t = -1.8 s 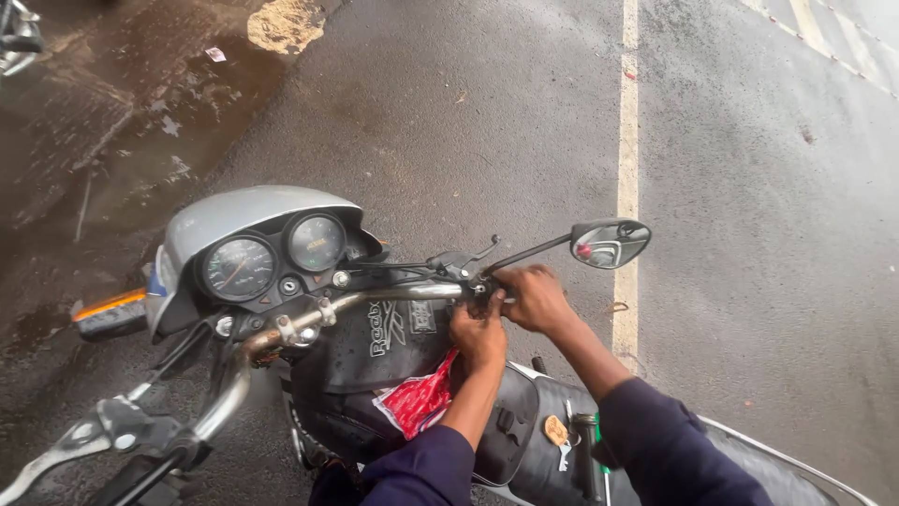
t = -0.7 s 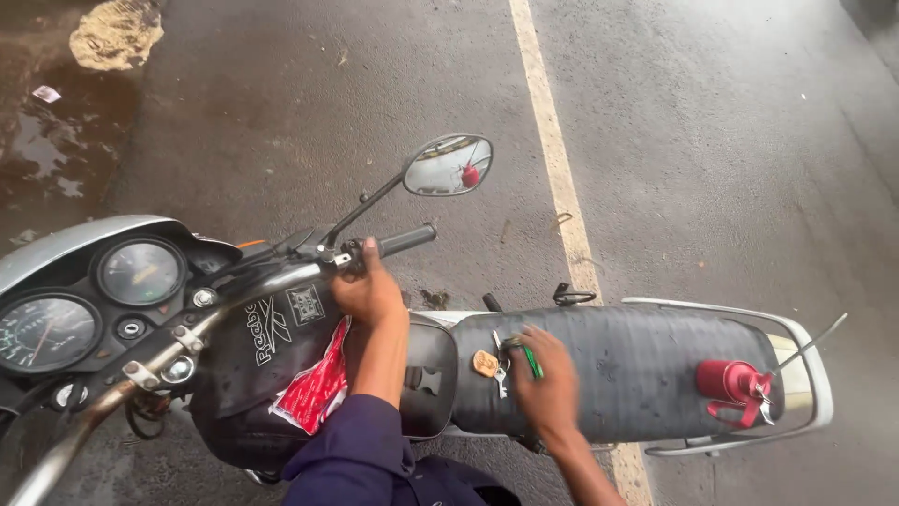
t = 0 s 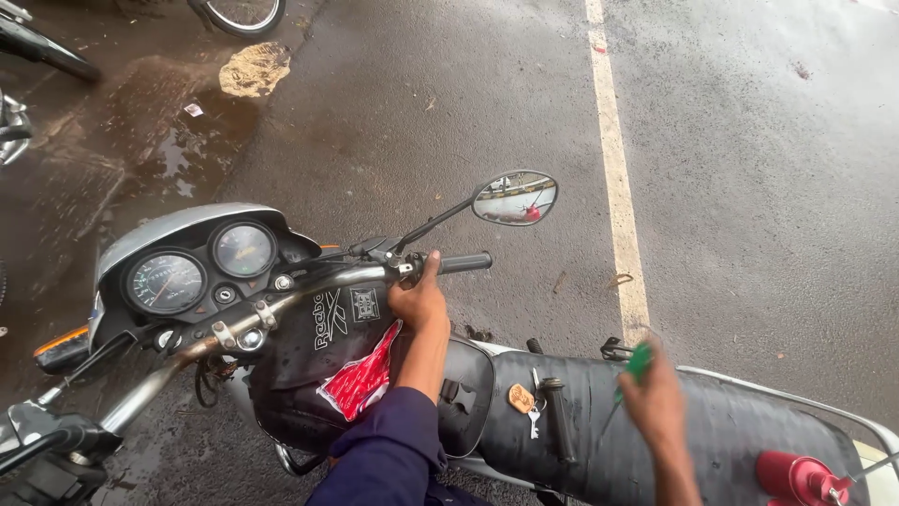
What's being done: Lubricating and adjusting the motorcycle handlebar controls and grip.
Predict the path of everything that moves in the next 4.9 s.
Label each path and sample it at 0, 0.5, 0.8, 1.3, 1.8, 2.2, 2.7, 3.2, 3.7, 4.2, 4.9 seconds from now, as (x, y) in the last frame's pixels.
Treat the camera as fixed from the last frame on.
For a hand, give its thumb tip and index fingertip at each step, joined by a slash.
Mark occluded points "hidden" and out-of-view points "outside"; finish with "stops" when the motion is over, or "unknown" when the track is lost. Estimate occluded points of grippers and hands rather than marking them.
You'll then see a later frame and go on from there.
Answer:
green-handled screwdriver: (632, 374) (508, 246) (473, 245) (461, 251) (565, 257) (434, 267) (430, 261) (426, 257) (437, 249) (431, 259) (475, 398)
left hand: (433, 254)/(416, 258) (438, 257)/(420, 260) (441, 257)/(423, 263) (440, 259)/(418, 262) (439, 260)/(416, 264) (411, 261)/(421, 262) (388, 252)/(421, 255) (393, 246)/(423, 251) (394, 247)/(422, 252) (397, 248)/(426, 253) (397, 256)/(428, 258)
right hand: (612, 379)/(634, 341) (525, 249)/(572, 213) (483, 249)/(517, 212) (468, 258)/(499, 219) (551, 262)/(577, 229) (429, 281)/(423, 240) (429, 285)/(424, 253) (433, 288)/(416, 247) (434, 283)/(423, 251) (439, 283)/(427, 248) (483, 360)/(476, 363)

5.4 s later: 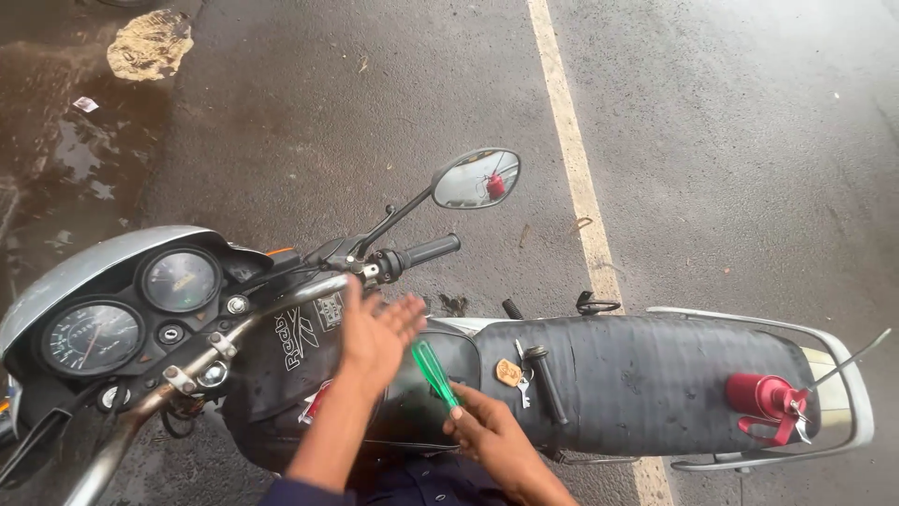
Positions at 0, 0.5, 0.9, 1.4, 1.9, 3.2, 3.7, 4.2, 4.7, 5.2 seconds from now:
green-handled screwdriver: (440, 385) (393, 381) (376, 371) (376, 366) (385, 356) (386, 325) (379, 332) (372, 331) (347, 344) (355, 350)
keys with tan keychain: (513, 375) (513, 375) (513, 375) (513, 375) (529, 349) (364, 319) (371, 332) (355, 297) (377, 276) (421, 306)
left hand: (344, 279)/(386, 285) (335, 293)/(358, 314) (316, 289)/(344, 305) (314, 280)/(351, 296) (361, 266)/(378, 269) (362, 242)/(391, 262) (350, 242)/(385, 243) (345, 244)/(376, 239) (361, 259)/(379, 246) (382, 280)/(386, 258)
right hand: (455, 408)/(440, 394) (539, 364)/(529, 331) (529, 367)/(528, 355) (531, 372)/(516, 344) (536, 328)/(532, 323) (369, 280)/(376, 264) (374, 292)/(385, 283) (370, 296)/(379, 284) (385, 276)/(392, 263) (445, 269)/(442, 261)

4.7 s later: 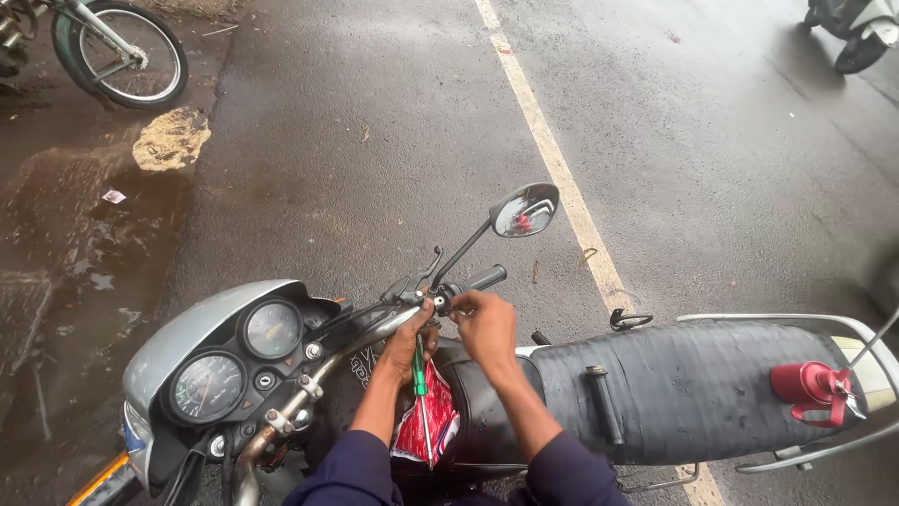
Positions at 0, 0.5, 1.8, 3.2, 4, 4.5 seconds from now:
green-handled screwdriver: (420, 388) (426, 394) (440, 388) stops
keys with tan keychain: (461, 313) (494, 340) hidden hidden hidden hidden
black throttle grip tube: (483, 280) (483, 280) (482, 289) (485, 289) (484, 293) (476, 296)
left hand: (427, 306)/(433, 294) (442, 324)/(440, 305) (453, 310)/(454, 308) (425, 299)/(441, 310) stops
right hand: (452, 318)/(455, 306) (498, 306)/(493, 300) (497, 299)/(480, 276) (493, 283)/(492, 260) (460, 332)/(454, 299) (461, 325)/(453, 291)

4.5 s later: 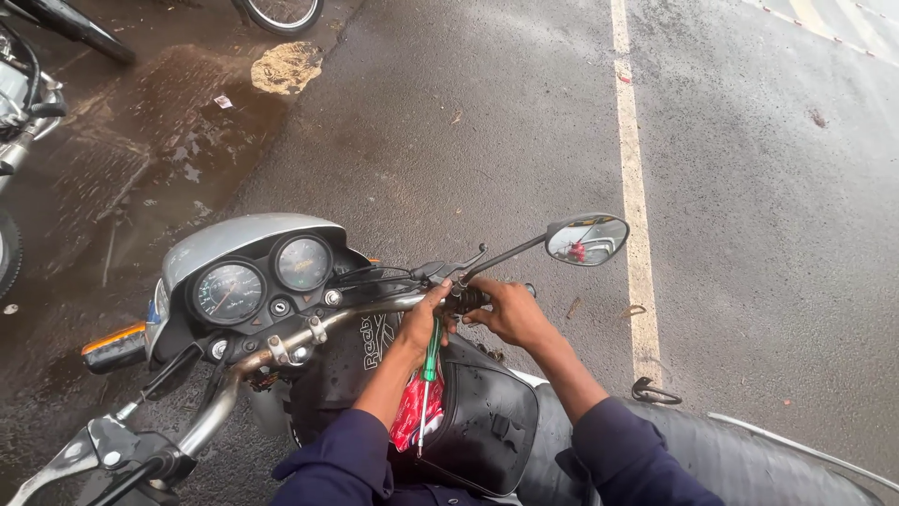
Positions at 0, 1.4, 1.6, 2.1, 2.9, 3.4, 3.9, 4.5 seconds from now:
green-handled screwdriver: (428, 374) (440, 373) (437, 374) (433, 372) (441, 373) (454, 374) (456, 379) (466, 392)
black throttle grip tube: (492, 295) hidden hidden hidden (477, 289) (471, 289) (481, 288) (505, 296)
left hand: (446, 283)/(459, 296) (445, 282)/(456, 295) (443, 282)/(455, 293) (441, 281)/(454, 292) (448, 279)/(460, 288) (442, 278)/(456, 291) (456, 284)/(465, 304) (470, 289)/(460, 298)
right hand: (466, 317)/(472, 281) (466, 320)/(468, 296) (461, 311)/(465, 292) (465, 317)/(463, 293) (470, 312)/(472, 285) (468, 308)/(468, 281) (464, 313)/(470, 286) (462, 314)/(476, 248)

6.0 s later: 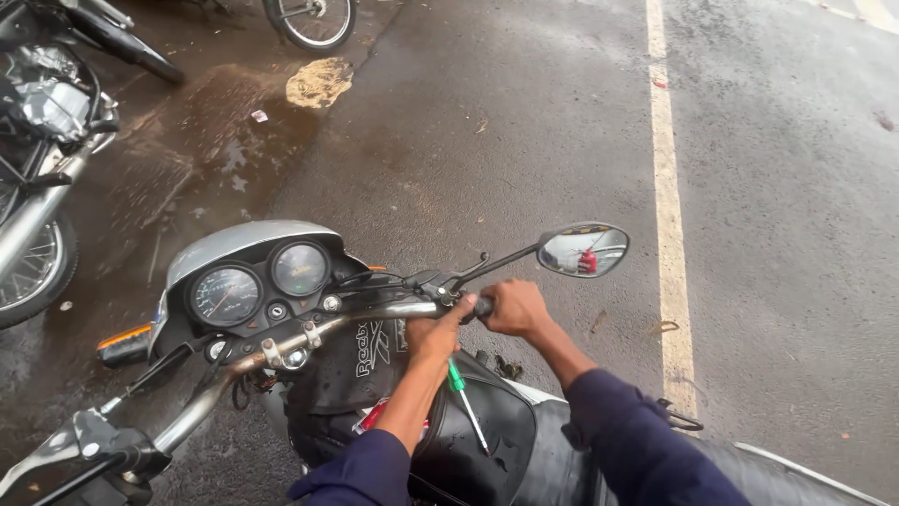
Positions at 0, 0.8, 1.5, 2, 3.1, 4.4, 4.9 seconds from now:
green-handled screwdriver: (461, 389) (458, 388) (457, 387) (458, 384) (475, 368) (502, 296) (492, 297)
right hand: (476, 329)/(484, 317) (466, 333)/(476, 320) (465, 338)/(471, 323) (472, 319)/(467, 268) (474, 386)/(473, 347) (505, 294)/(525, 260) (502, 295)/(519, 262)

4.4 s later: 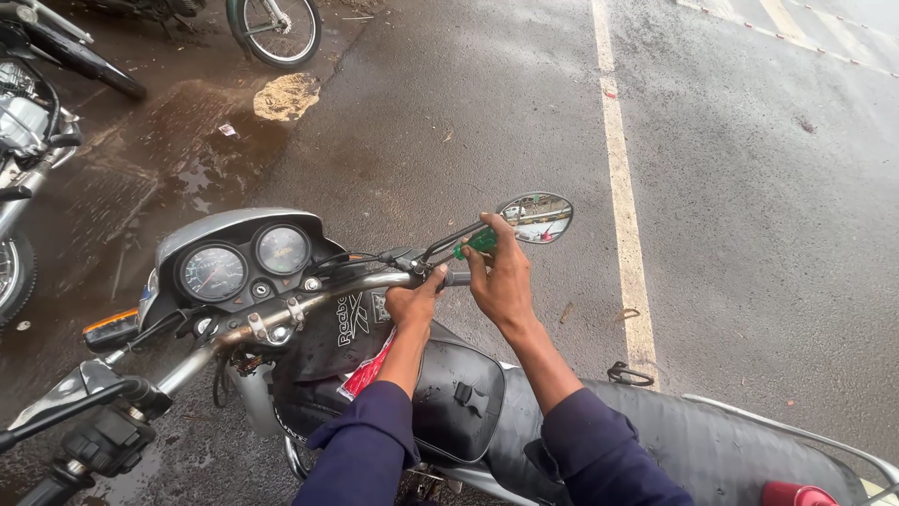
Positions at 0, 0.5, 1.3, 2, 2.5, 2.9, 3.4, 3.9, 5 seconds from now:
right hand: (471, 247)/(485, 214) (468, 248)/(481, 216) (459, 235)/(470, 204) (455, 230)/(466, 207) (454, 236)/(468, 202) (456, 239)/(466, 205) (456, 241)/(464, 209) (458, 242)/(468, 211) (462, 233)/(474, 209)

